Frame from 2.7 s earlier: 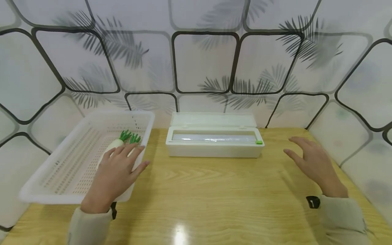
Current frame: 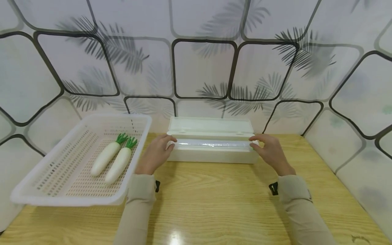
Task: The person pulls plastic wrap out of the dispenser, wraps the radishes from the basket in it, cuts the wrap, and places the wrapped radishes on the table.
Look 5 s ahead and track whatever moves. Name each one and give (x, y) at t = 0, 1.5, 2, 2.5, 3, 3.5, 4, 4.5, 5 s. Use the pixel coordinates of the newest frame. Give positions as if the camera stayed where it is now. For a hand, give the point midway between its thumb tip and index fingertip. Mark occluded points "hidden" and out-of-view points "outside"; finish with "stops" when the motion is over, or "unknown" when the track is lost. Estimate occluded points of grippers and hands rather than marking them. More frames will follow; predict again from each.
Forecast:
left hand: (176, 143) (178, 145) (177, 142) (178, 135) stops
right hand: (250, 142) (247, 145) (246, 144) (235, 143) (234, 143) (235, 142) (240, 139) (245, 140) (247, 138)

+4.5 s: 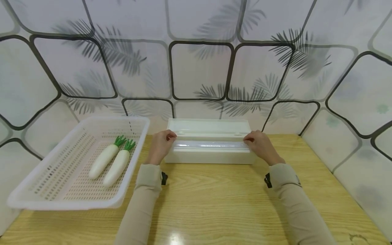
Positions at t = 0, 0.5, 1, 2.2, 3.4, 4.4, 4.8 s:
clear plastic wrap sheet: (209, 143) (210, 142) (210, 141) (212, 140) (210, 137) (210, 135) (210, 133)
left hand: (176, 137) (175, 136) (176, 133) (176, 128) (173, 123) (170, 118) (168, 114)
right hand: (244, 141) (245, 139) (246, 133) (247, 134) (249, 128) (254, 122) (257, 119)

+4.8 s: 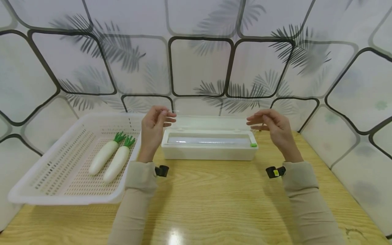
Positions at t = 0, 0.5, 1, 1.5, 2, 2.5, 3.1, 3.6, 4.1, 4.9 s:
clear plastic wrap sheet: (209, 129) (210, 127) (211, 125) (212, 123) (212, 122) (213, 125) (213, 131) (214, 157) (215, 184) (211, 193)
left hand: (168, 111) (165, 107) (164, 102) (160, 98) (157, 97) (156, 100) (151, 106) (158, 169) (166, 224) (167, 242)
right hand: (257, 116) (261, 110) (267, 105) (274, 101) (280, 101) (284, 110) (291, 119) (291, 165) (272, 214) (254, 232)

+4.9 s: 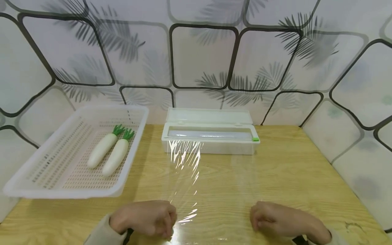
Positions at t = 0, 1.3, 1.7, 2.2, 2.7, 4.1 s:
left hand: (167, 237) (159, 205) (139, 177) (115, 144) (109, 137) (120, 147)
right hand: (255, 227) (250, 234) (250, 233) (253, 236) stops

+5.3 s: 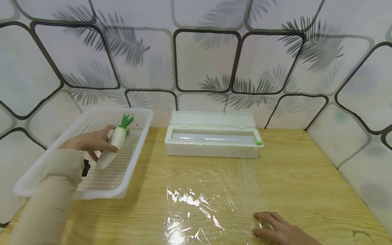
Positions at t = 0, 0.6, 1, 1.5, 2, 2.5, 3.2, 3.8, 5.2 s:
white radish with green top: (113, 146) (117, 132) (140, 137) (161, 142) (173, 148) (181, 154) (197, 168) (207, 181) (218, 203)
left hand: (117, 138) (123, 124) (147, 131) (167, 138) (178, 143) (187, 151) (202, 167) (211, 180) (226, 203)

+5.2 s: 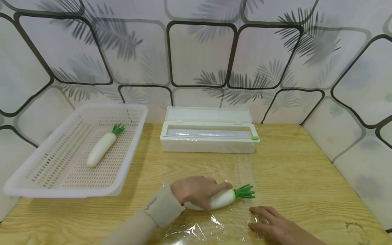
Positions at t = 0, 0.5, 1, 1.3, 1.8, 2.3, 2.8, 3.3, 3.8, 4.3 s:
clear plastic wrap sheet: (210, 189) (210, 189) (210, 189) (210, 189) (210, 189) (210, 189) (211, 188) (211, 187) (211, 181) (212, 174)
white radish with green top: (214, 199) (214, 201) (213, 195) (212, 191) stops
left hand: (222, 200) (216, 201) (217, 190) (218, 187) (208, 182) (186, 205) (169, 232) (169, 232) (165, 213) (167, 198)
right hand: (251, 237) (251, 238) (251, 238) (251, 237) (253, 228) (256, 229) (261, 236) (261, 232) (265, 222) (269, 201)

